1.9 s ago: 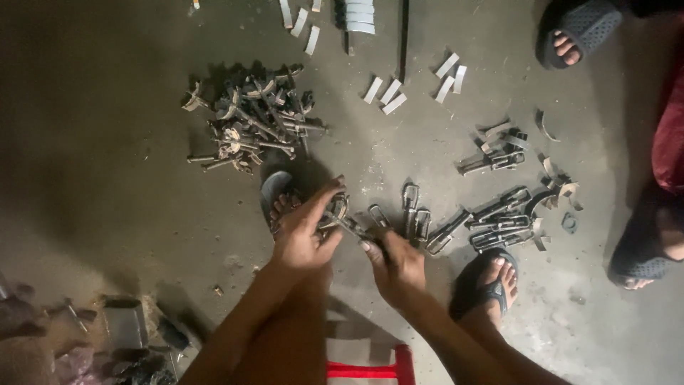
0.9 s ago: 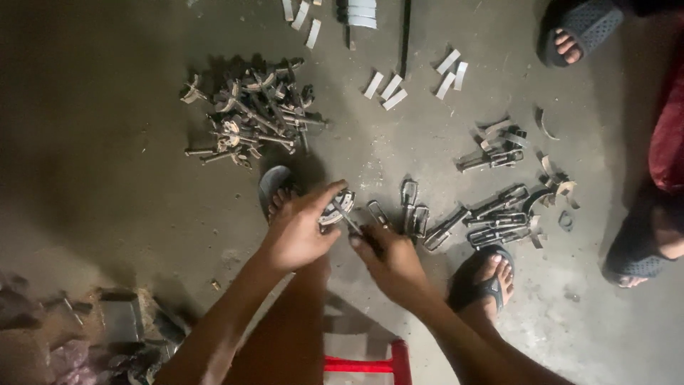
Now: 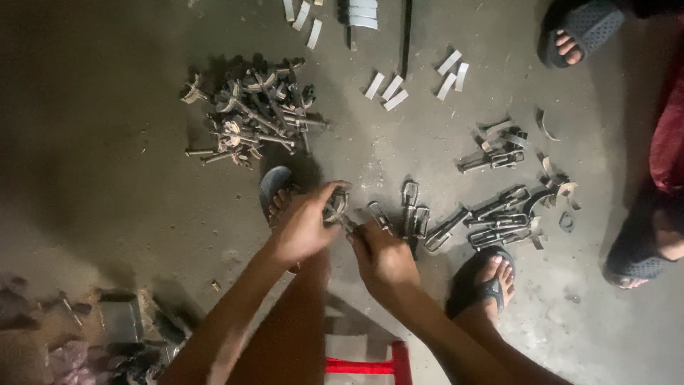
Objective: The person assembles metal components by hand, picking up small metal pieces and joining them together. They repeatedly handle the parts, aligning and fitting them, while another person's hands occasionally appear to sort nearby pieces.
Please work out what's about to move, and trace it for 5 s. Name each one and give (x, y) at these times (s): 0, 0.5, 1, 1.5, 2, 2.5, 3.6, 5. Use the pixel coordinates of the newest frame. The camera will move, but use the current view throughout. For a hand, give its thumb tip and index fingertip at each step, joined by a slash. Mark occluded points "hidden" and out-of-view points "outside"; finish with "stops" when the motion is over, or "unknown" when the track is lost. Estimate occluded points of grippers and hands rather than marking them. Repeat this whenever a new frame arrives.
long bolt with curved clamp bracket: (343, 217) (339, 220) (353, 232) (354, 237) (356, 237) (337, 216) (344, 214) (345, 217)
left hand: (340, 229)/(341, 187) (350, 230)/(346, 186) (346, 236)/(346, 195) (343, 240)/(345, 201) (347, 241)/(350, 201) (332, 225)/(326, 185) (331, 233)/(348, 184) (333, 234)/(349, 184)
right hand: (350, 238)/(353, 237) (358, 228)/(357, 217) (348, 207)/(350, 214) (346, 206)/(347, 213) (353, 202)/(353, 215) (357, 221)/(357, 245) (350, 210)/(350, 203) (351, 213)/(351, 209)

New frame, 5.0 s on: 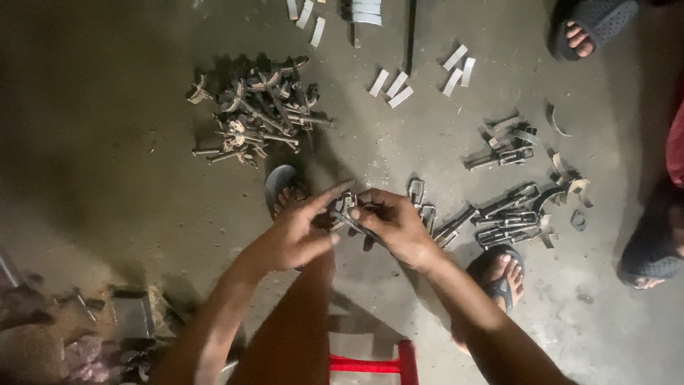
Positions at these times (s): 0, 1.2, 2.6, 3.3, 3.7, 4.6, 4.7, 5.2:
long bolt with curved clamp bracket: (346, 216) (339, 209) (343, 210) (352, 224) (359, 200) (345, 213) (340, 218) (328, 229)
bolt with rectangular metal loop: (376, 218) (376, 218) (376, 218) (376, 218) (376, 218) (376, 218) (376, 218) (394, 217)
left hand: (334, 233)/(350, 183) (334, 219)/(334, 174) (333, 226)/(349, 179) (330, 226)/(360, 181) (346, 216)/(322, 141) (338, 212)/(345, 160) (342, 222)/(351, 173) (335, 211)/(332, 190)
right hand: (352, 212)/(352, 208) (363, 229)/(367, 225) (343, 243)/(354, 242) (337, 262)/(348, 263) (364, 228)/(368, 222) (347, 238)/(347, 247) (344, 240)/(351, 255) (383, 231)/(397, 214)

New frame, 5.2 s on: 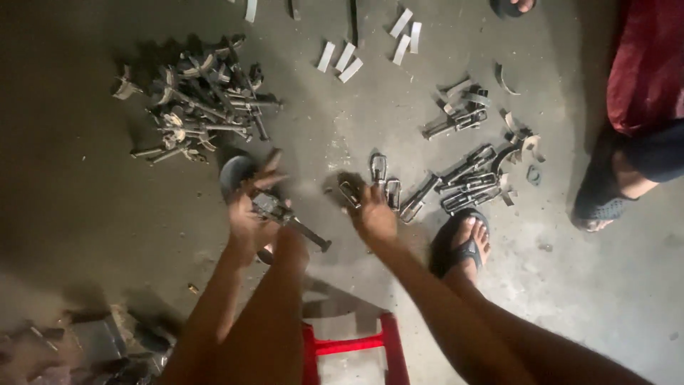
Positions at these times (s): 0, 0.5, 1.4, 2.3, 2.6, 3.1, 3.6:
long bolt with curved clamp bracket: (286, 218) (284, 197) (291, 199) (308, 195) (311, 190) (304, 181) (310, 177)
bolt with rectangular metal loop: (353, 197) (351, 198) (320, 209) (338, 223) (347, 214) (320, 235) (326, 221)
left hand: (292, 198)/(284, 176) (292, 202)/(272, 186) (295, 214)/(282, 190) (310, 194)/(294, 170) (307, 198)/(299, 164) (296, 192)/(295, 149) (296, 187)/(267, 124)
right hand: (349, 212)/(360, 193) (345, 215)/(344, 196) (315, 190)/(329, 201) (353, 184)/(339, 204) (348, 191)/(340, 206) (331, 202)/(336, 224) (322, 207)/(327, 198)

